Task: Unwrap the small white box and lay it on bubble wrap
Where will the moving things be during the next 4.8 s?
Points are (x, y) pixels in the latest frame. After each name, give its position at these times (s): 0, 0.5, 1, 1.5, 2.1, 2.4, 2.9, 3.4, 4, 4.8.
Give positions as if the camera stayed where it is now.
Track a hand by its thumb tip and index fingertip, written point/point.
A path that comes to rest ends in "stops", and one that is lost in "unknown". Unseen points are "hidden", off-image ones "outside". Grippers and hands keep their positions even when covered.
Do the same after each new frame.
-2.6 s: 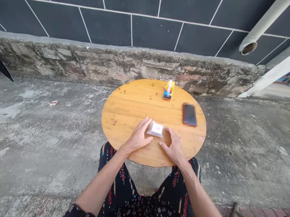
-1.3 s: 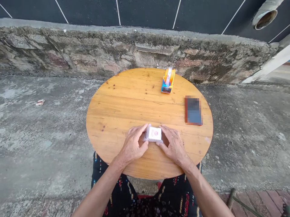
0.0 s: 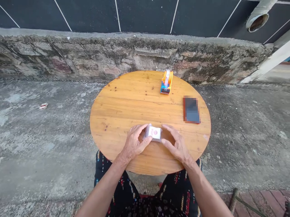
small white box: (155, 133) (153, 134) (153, 132) (153, 133) (153, 133) (153, 133) (151, 132) (152, 134) (150, 136) (149, 138)
pink bubble wrap sheet: (154, 134) (153, 135) (153, 134) (153, 134) (153, 134) (152, 134) (151, 131) (153, 132) (154, 129) (154, 127)
left hand: (150, 137)/(150, 125) (149, 137)/(150, 127) (149, 136)/(150, 127) (149, 136)/(150, 127) (149, 136)/(150, 127) (152, 138)/(150, 127) (150, 137)/(148, 122) (150, 141)/(150, 123) (151, 142)/(152, 125) (152, 142)/(154, 129)
right hand: (162, 140)/(162, 126) (156, 131)/(156, 127) (155, 128)/(155, 129) (154, 130)/(155, 127) (156, 125)/(155, 128) (157, 126)/(156, 128) (157, 126)/(156, 128) (163, 124)/(162, 125) (163, 107)/(161, 107) (168, 101)/(167, 103)

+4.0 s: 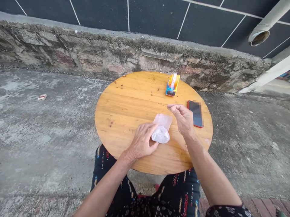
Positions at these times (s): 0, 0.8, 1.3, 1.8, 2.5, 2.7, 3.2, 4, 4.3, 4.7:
small white box: (160, 135) (159, 136) (160, 137) (162, 138) (165, 131) stops
pink bubble wrap sheet: (162, 128) (161, 127) (162, 127) (166, 131) (159, 130) (159, 130) (161, 129) (160, 124) (160, 123) (160, 120)
left hand: (156, 142)/(159, 125) (157, 142)/(161, 129) (157, 142)/(158, 129) (159, 143)/(159, 131) (159, 114)/(158, 116) (155, 113)/(156, 117) (157, 114)/(152, 118) (146, 114)/(145, 117) (144, 114)/(144, 116) (144, 112)/(144, 115)
right hand: (172, 108)/(169, 109) (177, 103)/(175, 105) (169, 122)/(170, 125) (180, 128)/(179, 129) (169, 117)/(168, 119) (172, 116)/(171, 119) (176, 116)/(174, 119) (179, 114)/(177, 116) (180, 114)/(177, 116) (183, 111)/(181, 109)

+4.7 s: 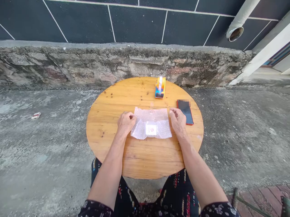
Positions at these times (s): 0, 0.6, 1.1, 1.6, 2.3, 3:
small white box: (151, 130) (151, 130) (151, 130) (151, 130) (151, 132) (184, 135)
pink bubble wrap sheet: (151, 123) (151, 124) (151, 134) (150, 136) stops
right hand: (171, 112)/(170, 110) (159, 128)/(157, 126) (164, 165)/(159, 163) (144, 171)/(138, 169) (153, 135)/(151, 123) (187, 142)/(185, 133)

